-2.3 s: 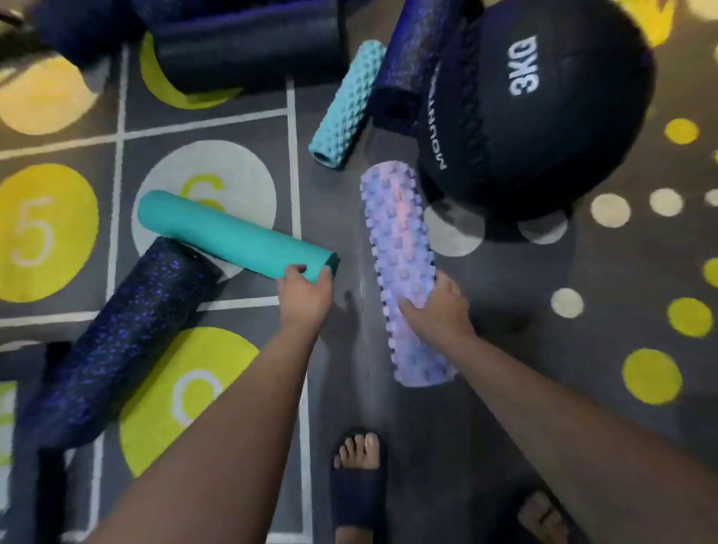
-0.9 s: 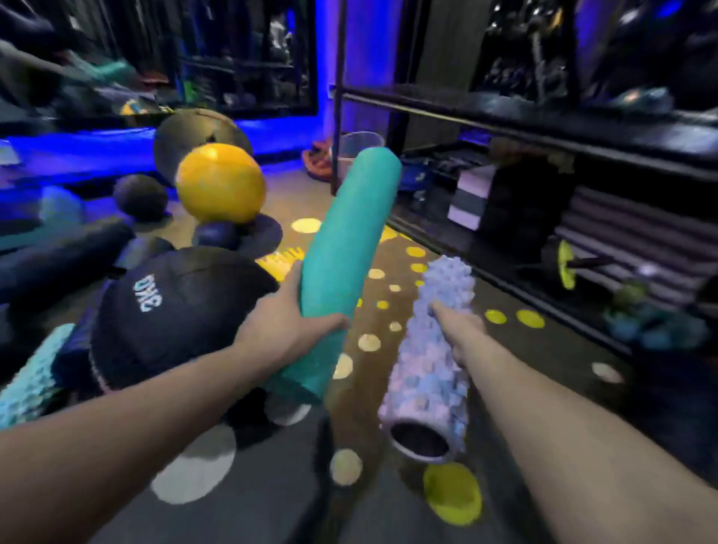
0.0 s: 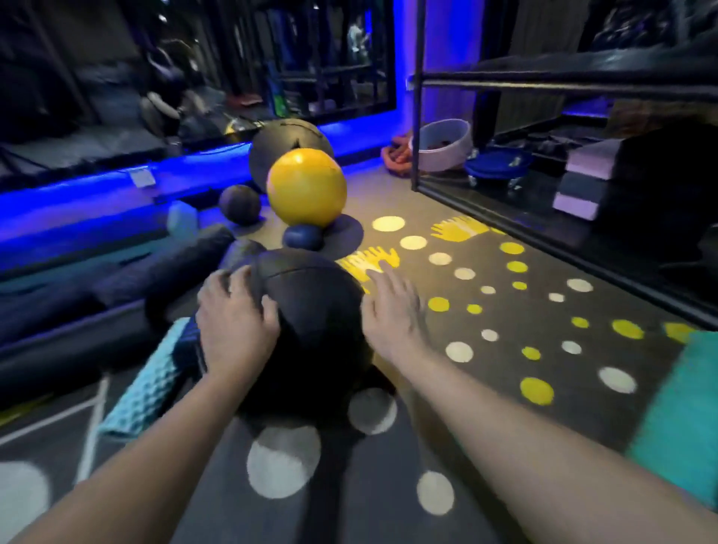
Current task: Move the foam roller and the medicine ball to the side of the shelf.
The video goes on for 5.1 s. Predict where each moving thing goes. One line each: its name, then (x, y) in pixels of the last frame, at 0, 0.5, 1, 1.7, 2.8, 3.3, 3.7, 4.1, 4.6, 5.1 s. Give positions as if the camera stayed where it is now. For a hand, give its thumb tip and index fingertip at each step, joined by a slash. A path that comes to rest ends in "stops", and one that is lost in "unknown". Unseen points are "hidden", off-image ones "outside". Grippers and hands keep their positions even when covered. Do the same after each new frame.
black 3 kg medicine ball: (294, 331) (328, 314) (511, 210) stops
black blue-speckled foam roller: hidden hidden hidden outside (267, 444) (513, 382) (639, 424) (680, 432) (711, 454) (711, 453)
left hand: (265, 302)/(244, 277) (272, 278)/(250, 287) (272, 361)/(269, 336) outside (266, 391)/(259, 348) (518, 368)/(497, 339) (689, 460)/(652, 417) (707, 439)/(649, 388) (656, 477)/(658, 449) outside
right hand: (368, 294)/(369, 269) (326, 316)/(354, 272) (365, 343)/(372, 356) outside (267, 395)/(314, 398) (555, 317)/(554, 363) (652, 374)/(689, 425) outside outside outside

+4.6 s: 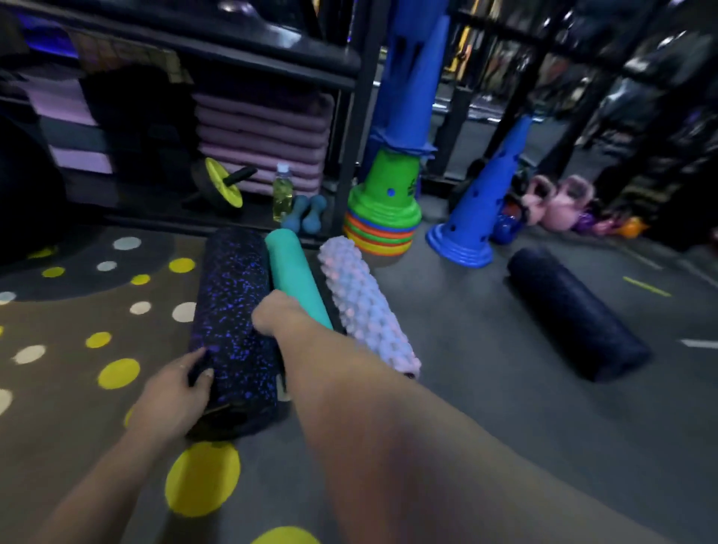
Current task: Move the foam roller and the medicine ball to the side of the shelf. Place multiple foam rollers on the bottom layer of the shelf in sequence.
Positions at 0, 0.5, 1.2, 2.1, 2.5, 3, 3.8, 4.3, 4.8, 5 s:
smooth teal foam roller: (296, 280) (296, 280) (296, 280) (296, 280) (289, 307) (270, 315) (260, 314) (254, 313) stops
lilac knobby foam roller: (367, 306) (382, 310) (469, 287) (388, 309) (338, 313) stops
black blue-speckled foam roller: (236, 328) (236, 326) (236, 326) (236, 326) (236, 326) (182, 335) (100, 352) (55, 361) stops
black blue-speckled foam roller: (576, 313) (576, 313) (628, 300) (448, 292) (410, 300) (380, 294) stops
left hand: (205, 375)/(201, 353) (336, 346)/(340, 318) (560, 308)/(555, 299) (400, 321)/(383, 297) (336, 346)/(340, 312) (184, 320)/(213, 278) unknown
right hand: (257, 316)/(268, 314) (373, 318)/(379, 303) (604, 331)/(641, 322) (446, 320)/(467, 310) (411, 334)/(440, 307) (255, 314)/(268, 289) unknown

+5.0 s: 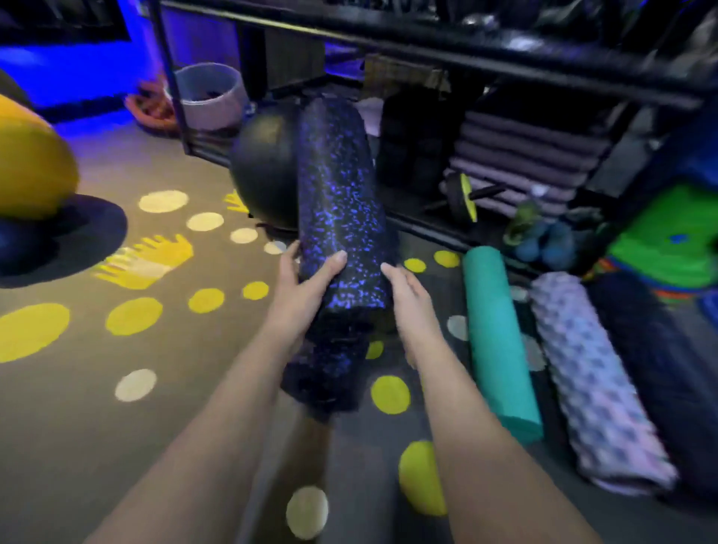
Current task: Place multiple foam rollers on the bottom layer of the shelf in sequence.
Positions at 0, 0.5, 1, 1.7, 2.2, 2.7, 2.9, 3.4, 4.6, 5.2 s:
black blue-speckled foam roller: (331, 361) (331, 361) (331, 361) (331, 361) (331, 361) (331, 361) (331, 361) (331, 361) (331, 361) (288, 273)
black blue-speckled foam roller: (342, 213) (408, 326) (444, 327) stops
small light-blue bumpy roller: outside outside outside outside outside outside outside (205, 332) (334, 346) (334, 346)
plain black foam roller: outside outside outside outside outside outside outside (51, 469) (163, 285) (335, 308)
left hand: (347, 258)/(312, 242) (366, 360)/(369, 348) outside outside outside outside outside (106, 378)/(65, 343) (140, 266)/(165, 292) (271, 320)/(265, 304)
right hand: (378, 268)/(381, 266) (426, 342)/(416, 329) outside outside outside outside outside (185, 320)/(247, 302) (176, 259)/(234, 274) (335, 287)/(349, 269)

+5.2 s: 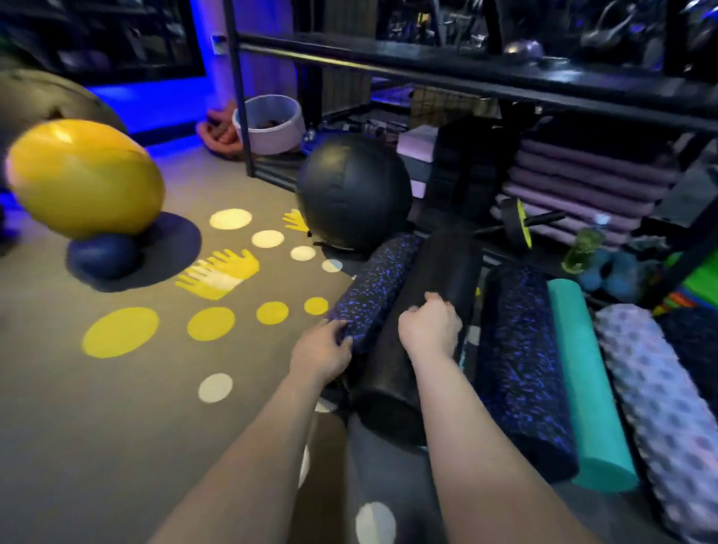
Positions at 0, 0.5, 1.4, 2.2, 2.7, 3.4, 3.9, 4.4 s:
plain black foam roller: (424, 331) hidden hidden hidden (448, 319) stops
black blue-speckled foam roller: outside outside outside (5, 377) (180, 314) (276, 326) hidden hidden
left hand: (351, 337)/(343, 321) outside outside outside (85, 344)/(87, 333) (122, 417)/(158, 376) outside unknown
right hand: (416, 310)/(427, 293) (3, 453)/(5, 418) outside outside/(11, 410) (106, 311)/(187, 318) (224, 345)/(238, 329) outside unknown

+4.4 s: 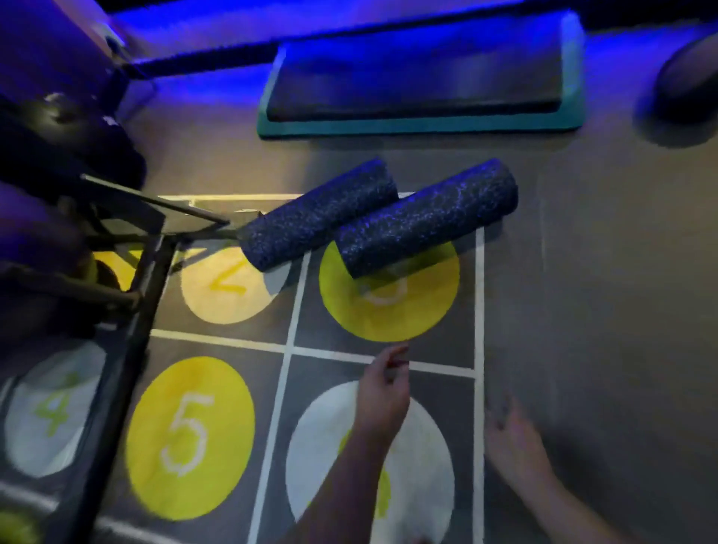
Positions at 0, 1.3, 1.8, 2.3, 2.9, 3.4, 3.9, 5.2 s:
black blue-speckled foam roller: (426, 218) (431, 235) (502, 291) outside outside hidden outside outside
left hand: (405, 372)/(414, 349) (402, 201)/(399, 205) (516, 210)/(532, 208) unknown
right hand: (491, 420)/(498, 408) (410, 196)/(417, 234) (555, 228)/(514, 267) unknown

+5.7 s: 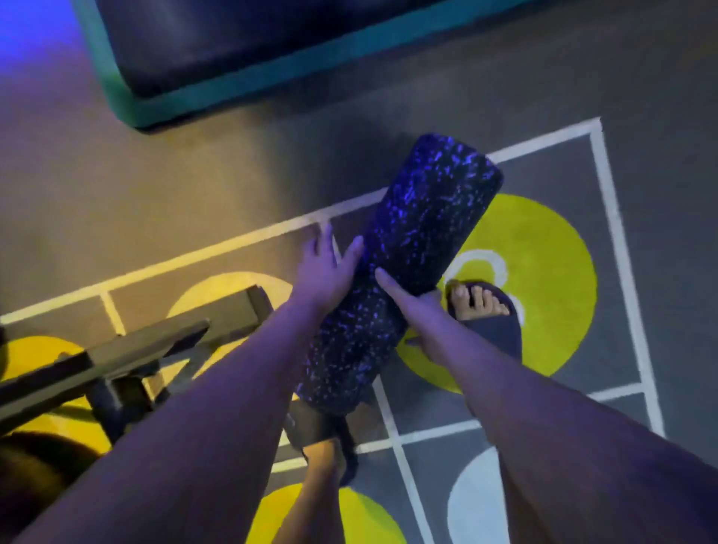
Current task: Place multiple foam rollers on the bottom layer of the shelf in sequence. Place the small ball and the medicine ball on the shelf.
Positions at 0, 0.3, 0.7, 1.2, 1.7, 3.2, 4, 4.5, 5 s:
black blue-speckled foam roller: (393, 273) (537, 297) hidden hidden hidden hidden hidden hidden hidden
left hand: (366, 241)/(333, 231) (497, 255)/(448, 254) unknown
right hand: (373, 271)/(408, 282) (502, 284)/(511, 284) unknown

